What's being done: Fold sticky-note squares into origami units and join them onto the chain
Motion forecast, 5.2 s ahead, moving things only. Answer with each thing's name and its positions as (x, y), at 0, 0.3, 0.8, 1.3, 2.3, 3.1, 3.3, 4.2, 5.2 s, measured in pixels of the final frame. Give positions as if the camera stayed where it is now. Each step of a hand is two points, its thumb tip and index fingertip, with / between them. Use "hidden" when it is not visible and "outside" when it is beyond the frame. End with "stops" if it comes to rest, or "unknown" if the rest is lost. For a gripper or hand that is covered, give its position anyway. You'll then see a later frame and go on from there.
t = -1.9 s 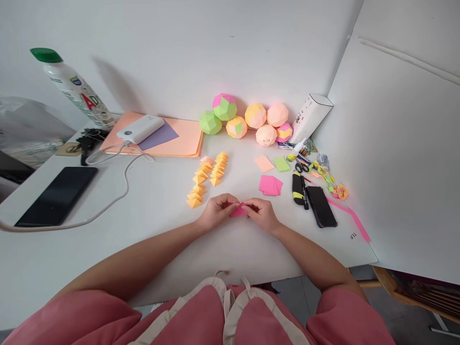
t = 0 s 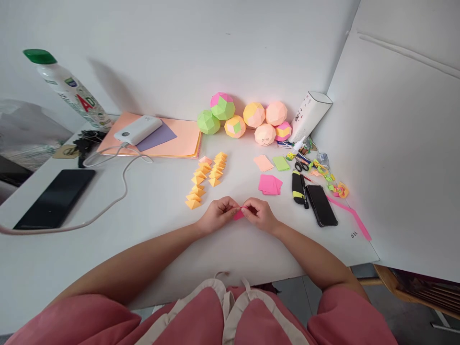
pink folded origami unit: (239, 214) (239, 212) (242, 209) (239, 203) (239, 207) (239, 209) (239, 209) (237, 206) (240, 210)
left hand: (239, 208)/(236, 212) (241, 206)/(236, 210) (238, 204)/(236, 208) (237, 205)/(236, 192) (239, 211)/(242, 200) (241, 211)/(245, 202) (240, 211)/(245, 202) (240, 208)/(242, 209) (240, 209)/(243, 211)
right hand: (243, 210)/(245, 213) (244, 208)/(247, 212) (243, 211)/(243, 207) (246, 207)/(245, 195) (245, 209)/(242, 204) (245, 210)/(241, 206) (245, 210)/(240, 206) (244, 211)/(239, 209) (243, 211)/(242, 211)

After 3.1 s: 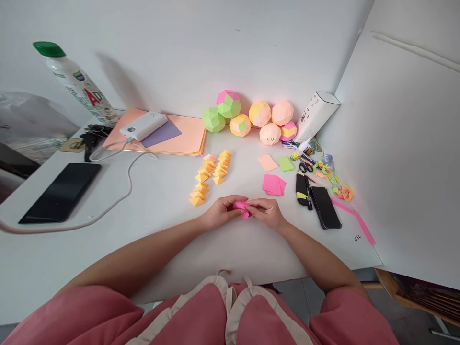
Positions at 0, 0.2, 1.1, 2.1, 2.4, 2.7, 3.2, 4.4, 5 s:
left hand: (245, 211)/(249, 201) (244, 210)/(249, 202) (244, 208)/(245, 208) (244, 209)/(246, 210) (245, 208)/(245, 212) (245, 209)/(244, 212) (244, 206)/(235, 219) (242, 199)/(239, 214) (241, 200)/(239, 214)

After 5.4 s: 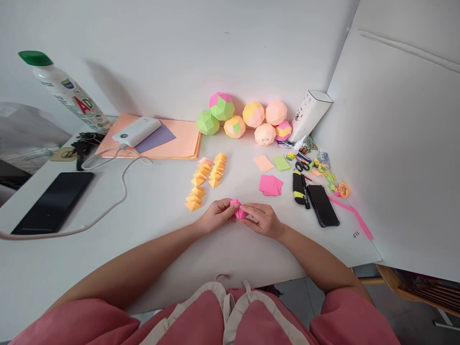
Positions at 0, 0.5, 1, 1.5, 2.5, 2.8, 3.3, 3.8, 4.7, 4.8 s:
left hand: (239, 205)/(237, 215) (239, 203)/(236, 217) (240, 203)/(238, 215) (240, 203)/(242, 210) (244, 215)/(247, 213) (244, 215)/(247, 213) (242, 210)/(241, 213) (243, 211)/(240, 215) (241, 204)/(236, 210) (241, 204)/(238, 209)
right hand: (243, 221)/(239, 210) (246, 212)/(238, 210) (245, 213)/(237, 213) (245, 211)/(237, 212) (242, 211)/(245, 209) (242, 210)/(246, 209) (243, 210)/(245, 210) (246, 214)/(246, 215) (247, 207)/(250, 209) (248, 207)/(250, 206)

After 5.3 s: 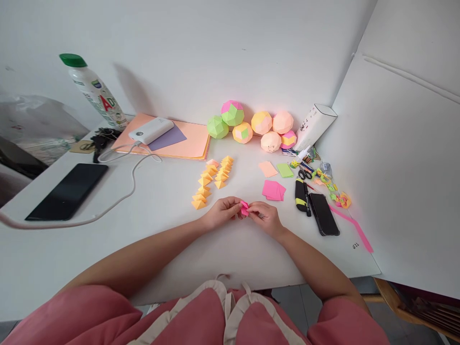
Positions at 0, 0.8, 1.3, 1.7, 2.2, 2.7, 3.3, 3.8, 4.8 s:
left hand: (244, 204)/(246, 209) (246, 213)/(252, 208) (243, 213)/(248, 200) (244, 219)/(250, 204) (242, 218)/(248, 205) (244, 207)/(243, 212) (245, 208)/(243, 214) (245, 212)/(244, 220) (243, 219)/(238, 224)

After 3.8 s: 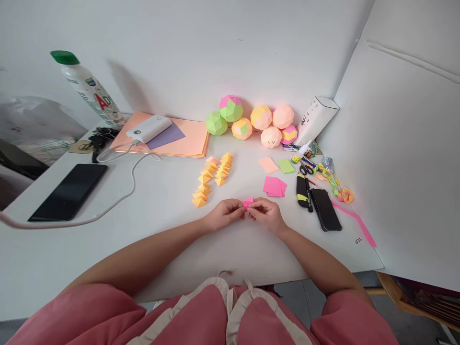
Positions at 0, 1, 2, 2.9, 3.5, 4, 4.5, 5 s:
pink folded origami unit: (248, 203) (249, 209) (246, 204) (245, 202) (229, 190) (218, 184) stops
left hand: (246, 210)/(245, 217) (244, 216)/(240, 221) (241, 200)/(235, 216) (241, 199)/(241, 202) (254, 250)/(259, 217) unknown
right hand: (249, 210)/(248, 211) (248, 215)/(248, 217) (253, 209)/(247, 208) (253, 203)/(253, 204) (238, 189)/(239, 192) (228, 184)/(228, 184) stops

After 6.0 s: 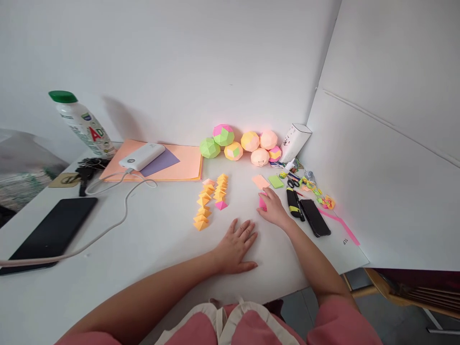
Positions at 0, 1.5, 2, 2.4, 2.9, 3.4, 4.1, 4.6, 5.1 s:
pink sticky-note square: (263, 202) (245, 217) (243, 221) (248, 216) (249, 218) stops
right hand: (258, 208)/(256, 196) (250, 217)/(246, 208) (252, 227)/(242, 220) (249, 220)/(247, 223) (250, 217)/(251, 208) (249, 218)/(247, 222) stops

